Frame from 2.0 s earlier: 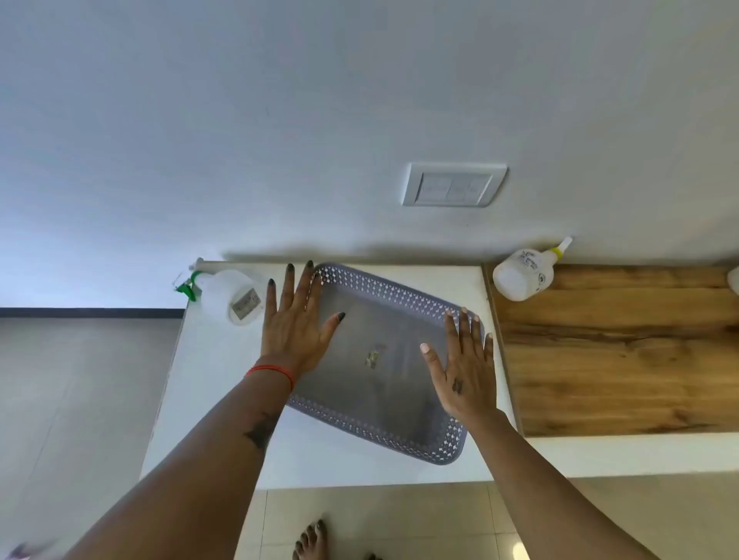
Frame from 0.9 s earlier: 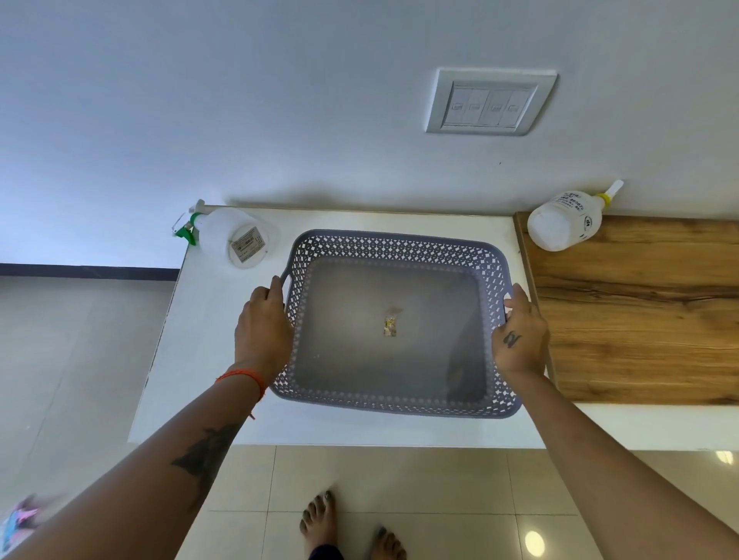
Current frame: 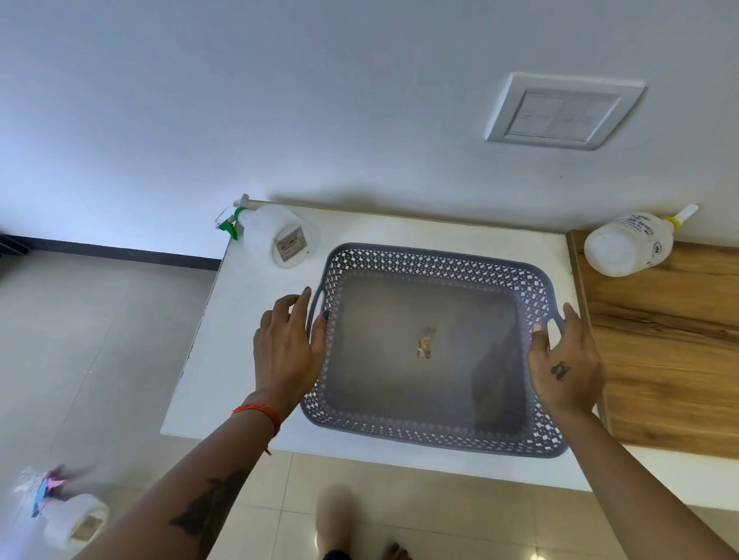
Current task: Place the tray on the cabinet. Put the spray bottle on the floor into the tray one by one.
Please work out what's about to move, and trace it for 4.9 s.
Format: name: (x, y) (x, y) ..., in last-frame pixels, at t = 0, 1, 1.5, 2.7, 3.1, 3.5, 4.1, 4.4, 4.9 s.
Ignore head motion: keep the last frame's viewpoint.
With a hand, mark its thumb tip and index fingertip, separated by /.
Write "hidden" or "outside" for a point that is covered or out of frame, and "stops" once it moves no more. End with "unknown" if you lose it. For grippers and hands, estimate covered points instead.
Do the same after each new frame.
spray bottle with green collar and trigger: (273, 233) (262, 229) (320, 179) (364, 274) stops
yellow-collared spray bottle with black writing: (633, 242) (633, 242) (633, 242) (633, 242) (633, 242) (633, 242) (620, 239) (614, 245) (537, 249)
left hand: (319, 316)/(304, 289) (244, 203)/(265, 223) (338, 196)/(314, 163) (359, 295)/(366, 246) (308, 232)/(319, 177) (608, 157)/(583, 92) (627, 227)/(600, 213) (624, 222)/(591, 209) (574, 287)/(538, 214)
right hand: (540, 328)/(566, 308) (247, 235)/(278, 202) (345, 185)/(353, 147) (345, 269)/(370, 245) (425, 285)/(430, 229) (592, 223)/(630, 185) (612, 218)/(645, 210) (597, 243)/(644, 221) (578, 276)/(628, 205)

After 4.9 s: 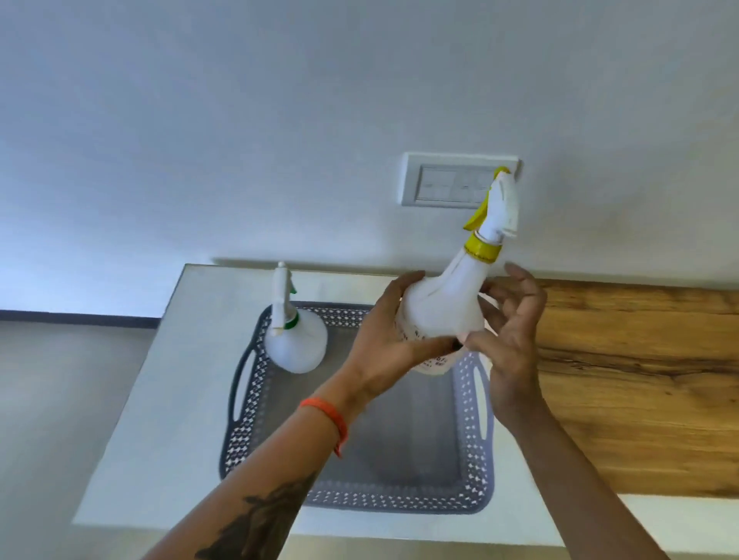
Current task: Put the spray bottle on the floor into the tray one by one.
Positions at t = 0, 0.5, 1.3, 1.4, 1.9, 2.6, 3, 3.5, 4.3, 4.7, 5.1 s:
yellow-collared spray bottle with black writing: (448, 303) (382, 333) (373, 334) (361, 333) stops
left hand: (457, 345)/(429, 276) (371, 365)/(352, 314) (360, 379)/(348, 334) (390, 404)/(380, 359) outside outside outside outside outside outside outside
right hand: (460, 335)/(495, 268) (352, 333)/(363, 316) (386, 362)/(408, 307) (418, 368)/(440, 319) outside outside outside outside outside outside outside

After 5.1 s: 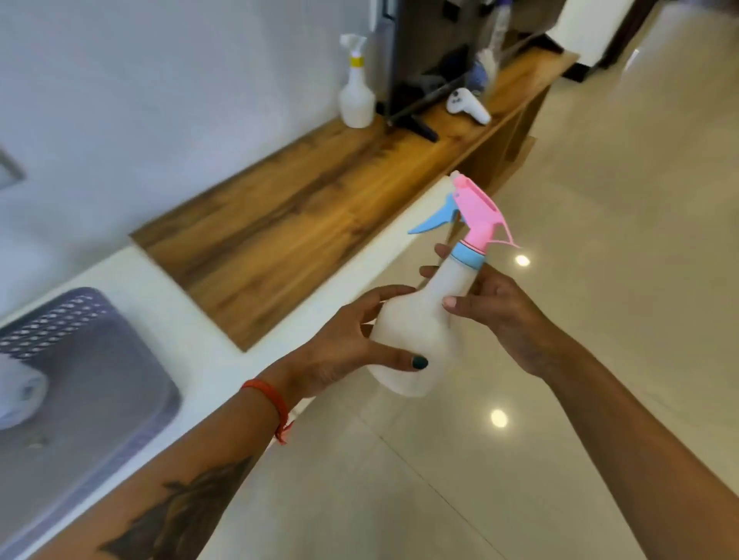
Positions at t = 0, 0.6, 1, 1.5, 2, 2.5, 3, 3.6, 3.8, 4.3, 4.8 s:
spray bottle with pink head and blue trigger: (421, 323) (46, 296) (55, 330) (58, 328) (64, 333) stops
left hand: (423, 363)/(419, 290) (62, 334)/(8, 301) (59, 351)/(24, 333) (68, 355)/(32, 336) (166, 356)/(149, 322) (628, 445)/(616, 407) outside outside outside outside outside
right hand: (434, 308)/(430, 260) outside/(25, 249) (12, 339)/(35, 300) (17, 338)/(36, 303) (207, 318)/(212, 275) (668, 491)/(676, 444) outside outside outside outside outside

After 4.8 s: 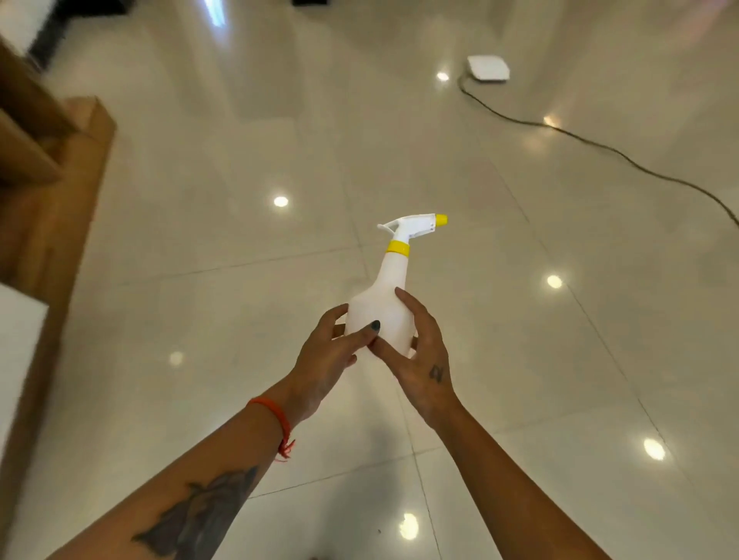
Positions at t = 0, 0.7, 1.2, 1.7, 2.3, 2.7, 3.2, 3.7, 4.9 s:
white spray bottle with yellow nozzle and collar: (383, 309) outside hidden hidden hidden hidden hidden hidden hidden
left hand: (376, 323)/(361, 306) outside unknown
right hand: (367, 334)/(399, 288) outside unknown

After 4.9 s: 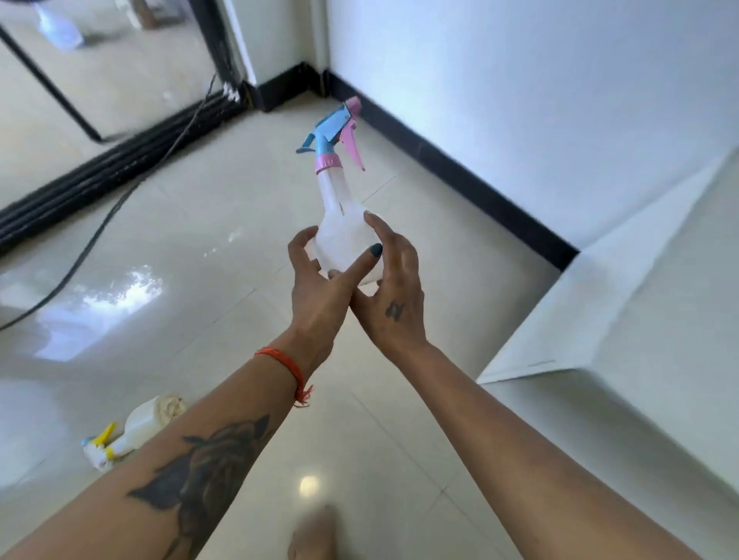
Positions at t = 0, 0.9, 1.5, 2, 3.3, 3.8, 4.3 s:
spray bottle with blue head and pink trigger: (345, 231) hidden outside outside hidden hidden hidden
spray bottle with yellow trigger and blue nozzle: (144, 425) (144, 425) (144, 425) (144, 425) (144, 425) (144, 425) (135, 439)

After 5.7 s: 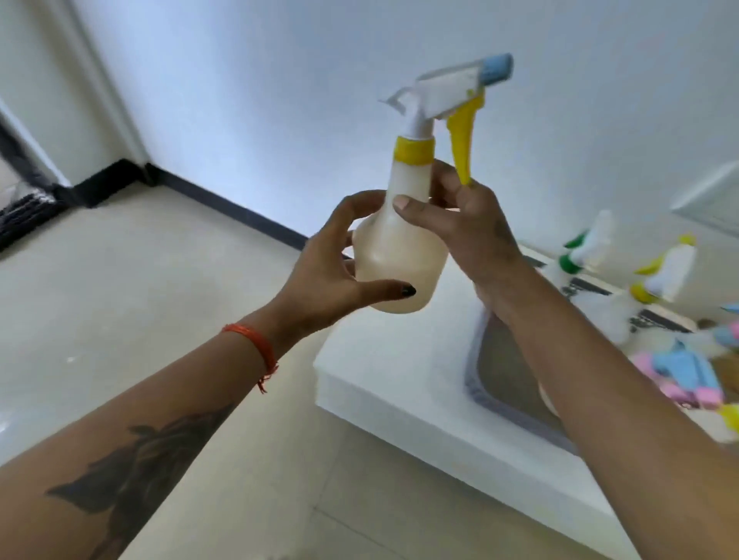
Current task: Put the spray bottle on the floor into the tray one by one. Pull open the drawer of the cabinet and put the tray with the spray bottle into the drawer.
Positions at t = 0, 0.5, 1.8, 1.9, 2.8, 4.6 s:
spray bottle with yellow trigger and blue nozzle: (402, 237) (587, 314) (533, 351) (533, 351) hidden hidden
white cabinet drawer: (462, 473) (462, 473) (462, 473) (462, 473) (443, 409) hidden
left hand: (413, 282)/(393, 193) (584, 361)/(593, 275) (493, 376)/(498, 365) (497, 449)/(502, 449) outside/(328, 555) unknown
right hand: (393, 199)/(397, 171) (591, 282)/(622, 291) (604, 477)/(604, 454) (578, 512)/(583, 499) (507, 493)/(470, 464) unknown

